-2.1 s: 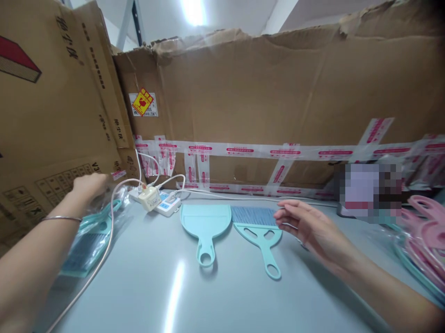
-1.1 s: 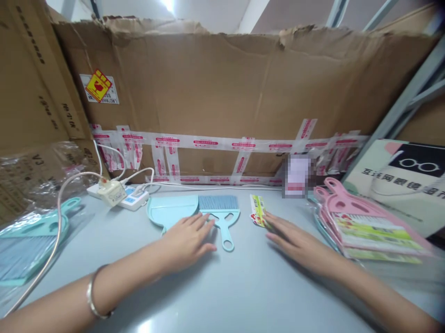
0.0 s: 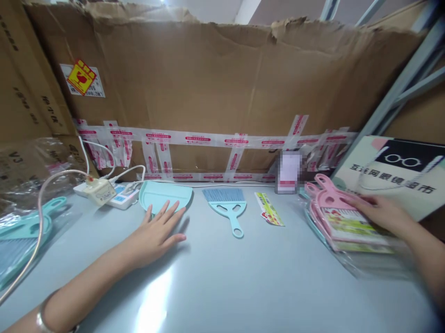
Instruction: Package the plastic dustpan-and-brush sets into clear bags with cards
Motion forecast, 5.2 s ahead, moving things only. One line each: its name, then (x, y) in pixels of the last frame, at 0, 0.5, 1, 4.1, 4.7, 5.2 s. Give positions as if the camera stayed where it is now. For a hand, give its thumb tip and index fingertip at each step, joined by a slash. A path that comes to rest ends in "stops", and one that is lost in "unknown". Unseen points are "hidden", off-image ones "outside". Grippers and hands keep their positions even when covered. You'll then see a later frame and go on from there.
teal plastic dustpan: (164, 201) (167, 204) (147, 233) stops
pink plastic dustpan: (342, 213) (349, 202) (219, 200) (210, 194) (197, 207) (178, 156)
pink brush with white bristles: (338, 203) (347, 194) (215, 189) (212, 197) (200, 217) (185, 165)
green and yellow printed card: (355, 223) (359, 217) (224, 211) (276, 212) stops
clear plastic bag: (358, 233) (363, 225) (228, 221) (4, 179) stops
left hand: (184, 235)/(185, 210) (165, 226)/(173, 212) (208, 194)/(208, 190) unknown
right hand: (340, 198)/(358, 202) (371, 187)/(378, 189) (225, 163)/(226, 165) (229, 190)/(229, 186) (200, 209)/(198, 203) (200, 180)/(194, 181)

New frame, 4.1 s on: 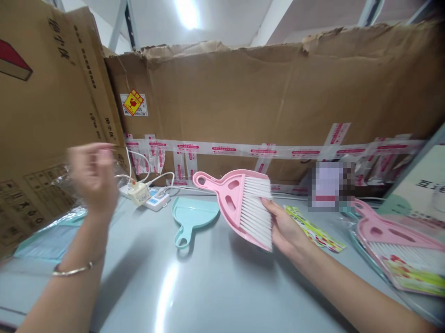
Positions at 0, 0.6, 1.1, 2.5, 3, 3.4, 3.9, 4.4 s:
pink plastic dustpan: (240, 202) (237, 212) (226, 167) (201, 205) stops
pink brush with white bristles: (242, 205) (241, 222) (234, 177) (251, 213) stops
pink plastic dustpan: (396, 242) (396, 242) (396, 242) (396, 242) (396, 251) (354, 241) (225, 209) (213, 187)
pink brush with white bristles: (393, 239) (393, 239) (393, 239) (393, 239) (392, 243) (341, 230) (224, 201) (212, 185)
green and yellow printed card: (417, 278) (417, 278) (417, 278) (417, 278) (428, 280) (366, 266) (244, 239) (259, 247)
clear plastic bag: (407, 264) (407, 264) (407, 264) (407, 264) (415, 272) (373, 260) (231, 221) (223, 197)
right hand: (257, 200)/(257, 196) (232, 216)/(230, 209) (234, 188)/(229, 189) (274, 214)/(254, 211) (389, 222)/(398, 231) unknown

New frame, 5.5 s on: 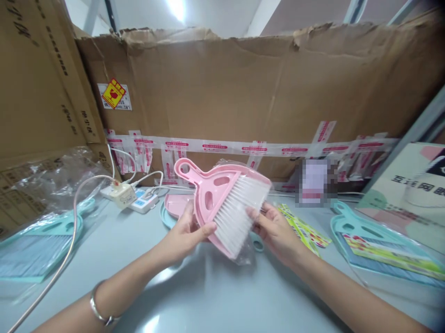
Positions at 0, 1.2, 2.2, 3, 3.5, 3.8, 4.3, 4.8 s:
pink plastic dustpan: (226, 203) (222, 216) (175, 173) (191, 206) (177, 205) stops
pink brush with white bristles: (225, 202) (224, 216) (250, 185) (240, 208) stops
clear plastic bag: (236, 213) (51, 182) stops
teal plastic dustpan: (375, 240) (375, 240) (375, 240) hidden hidden (239, 234) (218, 198) (198, 189)
teal brush with blue bristles: (372, 235) (372, 235) (372, 235) hidden hidden (237, 224) (219, 193) (199, 187)
green and yellow printed card: (391, 255) (391, 255) (391, 255) hidden hidden (244, 243) (230, 223) (306, 234)
clear plastic bag: (386, 257) (386, 257) (386, 257) hidden hidden (248, 262) (227, 212) (208, 201)
left hand: (214, 218)/(208, 196) (172, 197)/(177, 174) (176, 196)/(169, 194) (179, 204)/(190, 198) (183, 193)/(187, 188) (211, 215)/(214, 216) (205, 204)/(196, 198) (195, 198)/(185, 194)
right hand: (246, 207)/(241, 201) (245, 213)/(238, 209) (258, 201)/(248, 197) unknown

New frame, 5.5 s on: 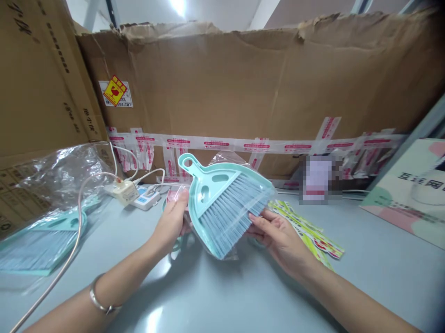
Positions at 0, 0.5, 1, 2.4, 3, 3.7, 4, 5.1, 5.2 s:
teal plastic dustpan: (224, 203) (217, 222) (221, 217) (194, 198) (188, 198) (191, 198) (180, 196) hidden hidden
teal brush with blue bristles: (225, 202) (220, 221) (224, 218) (236, 197) (255, 196) stops
clear plastic bag: (222, 205) (137, 187) (66, 171) stops
right hand: (248, 216)/(242, 215) (248, 221)/(237, 215) (250, 220)/(240, 217) (245, 206)/(230, 204) (249, 234)/(233, 230) (248, 236)/(239, 231) (254, 232)/(239, 225) unknown

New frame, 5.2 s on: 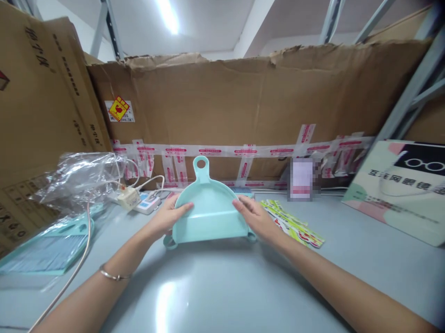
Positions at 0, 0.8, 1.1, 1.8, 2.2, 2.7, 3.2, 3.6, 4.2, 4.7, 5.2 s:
teal plastic dustpan: hidden (203, 206) (201, 203) (204, 210) (212, 215) (211, 218) (213, 224) (216, 228) (207, 213) stops
teal brush with blue bristles: (245, 193) (245, 188) (269, 169) (206, 209) (208, 209) (207, 214) (210, 220) (212, 224) (204, 208) stops

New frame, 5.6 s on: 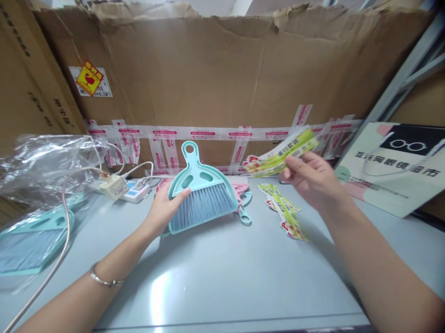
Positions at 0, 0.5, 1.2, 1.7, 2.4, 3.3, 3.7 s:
teal plastic dustpan: (199, 194) (203, 196) (203, 194) (207, 197) (214, 192) (204, 216) (213, 196)
teal brush with blue bristles: (199, 190) (202, 188) (202, 186) (207, 192) (214, 188) (203, 210) (213, 189)
green and yellow printed card: (281, 154) (213, 204) (210, 200) (211, 207) (215, 201) (211, 222) (219, 198)
clear plastic bag: (49, 166) (49, 166) (49, 166) (49, 166) (49, 166) (188, 159) (196, 157)
left hand: (190, 187)/(186, 179) (195, 188)/(192, 185) (197, 199)/(193, 183) (197, 199)/(196, 189) (122, 142)/(122, 145) (165, 157)/(170, 164) (180, 174)/(189, 173)
right hand: (285, 162)/(284, 160) (216, 202)/(216, 210) (240, 182)/(251, 194) (222, 203)/(217, 190) (226, 197)/(224, 183) (224, 214)/(213, 197) (228, 200)/(226, 195)

